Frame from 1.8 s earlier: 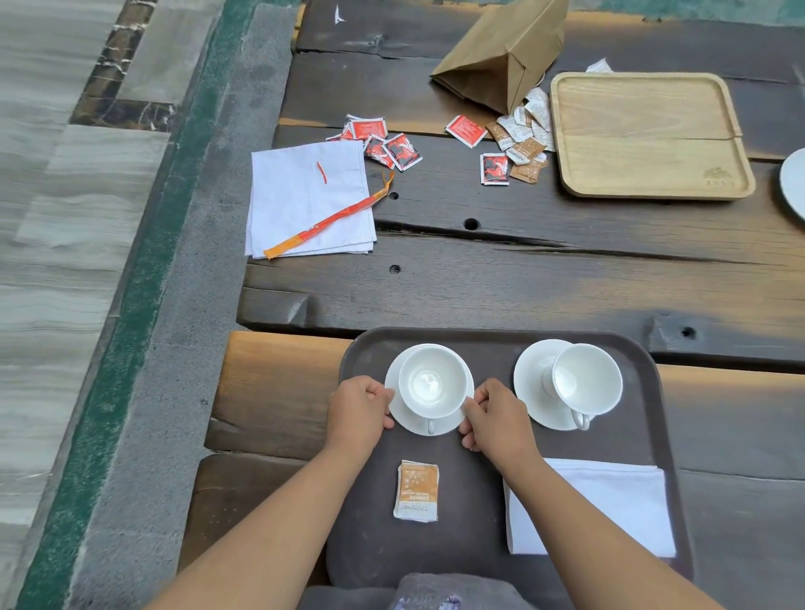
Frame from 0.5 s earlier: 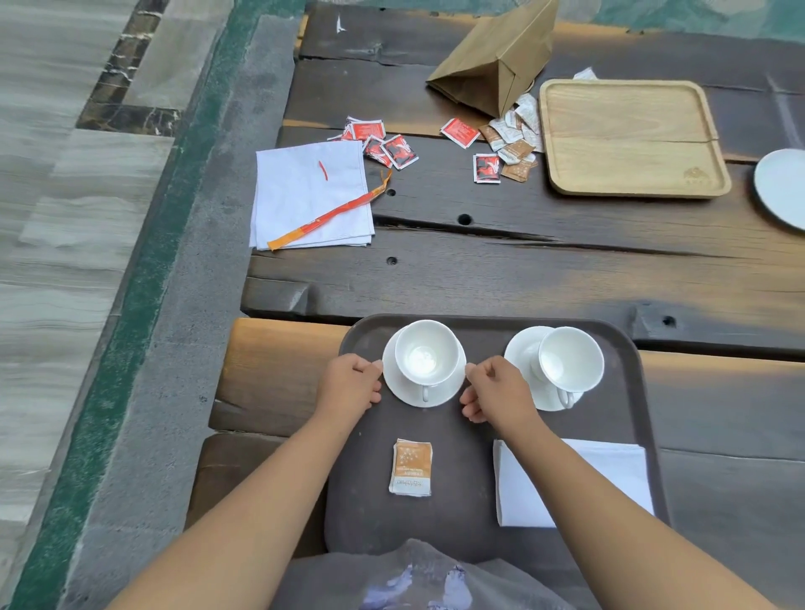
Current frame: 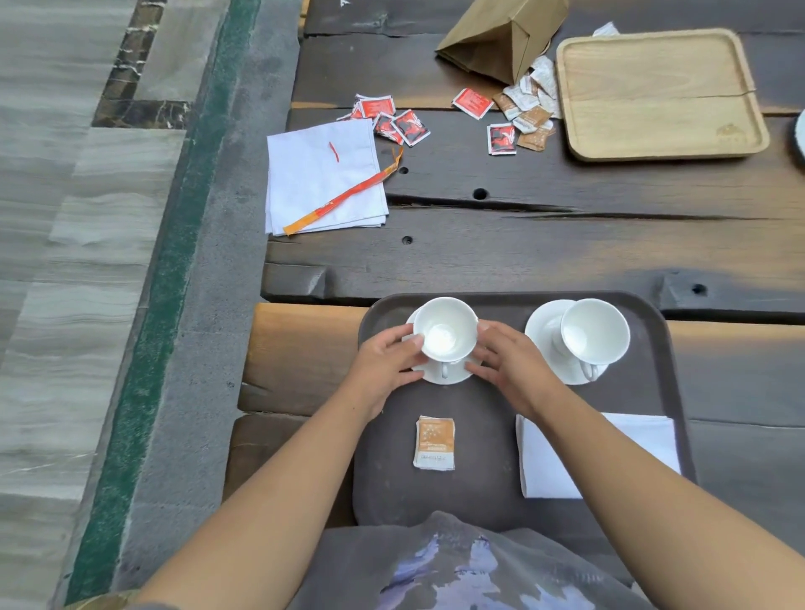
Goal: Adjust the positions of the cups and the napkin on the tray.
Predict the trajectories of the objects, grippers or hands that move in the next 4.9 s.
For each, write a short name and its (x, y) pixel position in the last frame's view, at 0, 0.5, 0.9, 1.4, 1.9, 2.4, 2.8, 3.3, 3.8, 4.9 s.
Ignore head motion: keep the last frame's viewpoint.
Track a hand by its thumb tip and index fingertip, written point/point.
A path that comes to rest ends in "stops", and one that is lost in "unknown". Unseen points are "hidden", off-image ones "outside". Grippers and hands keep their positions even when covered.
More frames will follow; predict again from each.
left hand: (422, 338)/(420, 327) (429, 342)/(426, 332) (427, 338)/(423, 326) (426, 341)/(420, 329) (428, 396)/(413, 365) (478, 424)/(471, 394) (537, 402)/(524, 381) (545, 375)/(529, 368) (531, 350)/(523, 357) (538, 350)/(529, 354)
right hand: (475, 327)/(463, 326) (479, 336)/(470, 333) (477, 334)/(468, 332) (477, 334)/(470, 334) (495, 394)/(500, 379) (564, 431)/(569, 401) (624, 414)/(627, 386) (625, 379)/(628, 366) (611, 353)/(621, 360) (626, 353)/(629, 360)

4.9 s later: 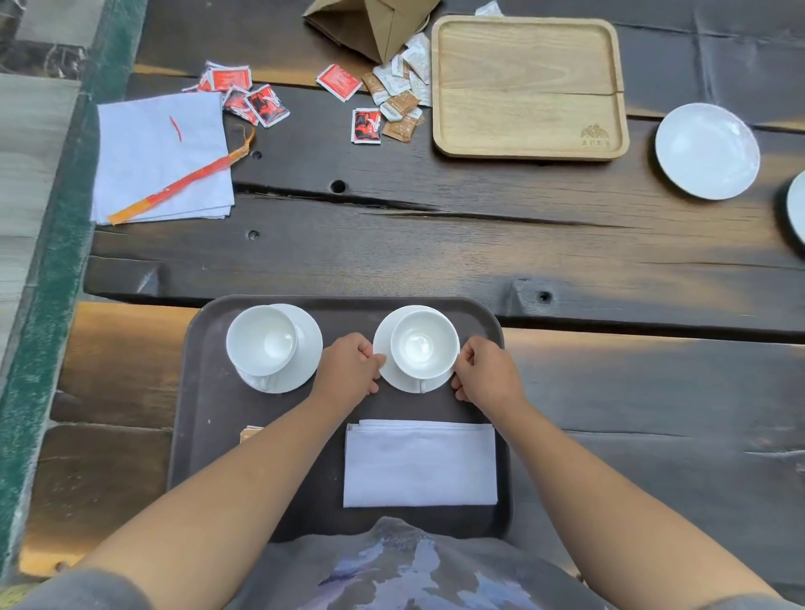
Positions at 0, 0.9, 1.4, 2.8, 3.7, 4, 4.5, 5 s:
left hand: (378, 357)/(369, 361) (378, 360)/(377, 361) (408, 374)/(396, 331) (400, 377)/(387, 347) (363, 441)/(368, 408) (357, 454)/(355, 428) (277, 474)/(273, 447) (216, 480)/(219, 455)
right hand: (462, 361)/(463, 369) (470, 352)/(468, 367) (445, 364)/(442, 338) (448, 370)/(449, 352) (458, 432)/(468, 413) (453, 442)/(461, 414) (360, 469)/(370, 435) (287, 482)/(306, 450)

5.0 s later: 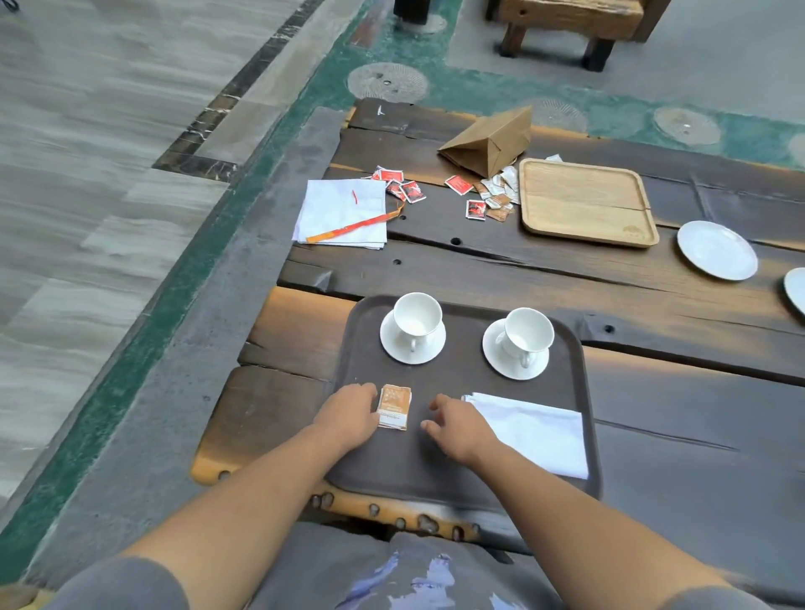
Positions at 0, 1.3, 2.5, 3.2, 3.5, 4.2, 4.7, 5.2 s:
left hand: (373, 407)/(370, 395) (375, 401)/(374, 408) (391, 410)/(383, 415) (440, 404)/(432, 392) (464, 406)/(458, 388) (467, 430)/(461, 424) (463, 439)/(458, 443) (465, 429)/(459, 435)
right hand: (424, 419)/(433, 406) (407, 408)/(411, 413) (416, 412)/(423, 419) (494, 419)/(500, 415) (533, 422)/(537, 413) (570, 424)/(568, 413) (573, 411)/(576, 412) (573, 403)/(574, 405)

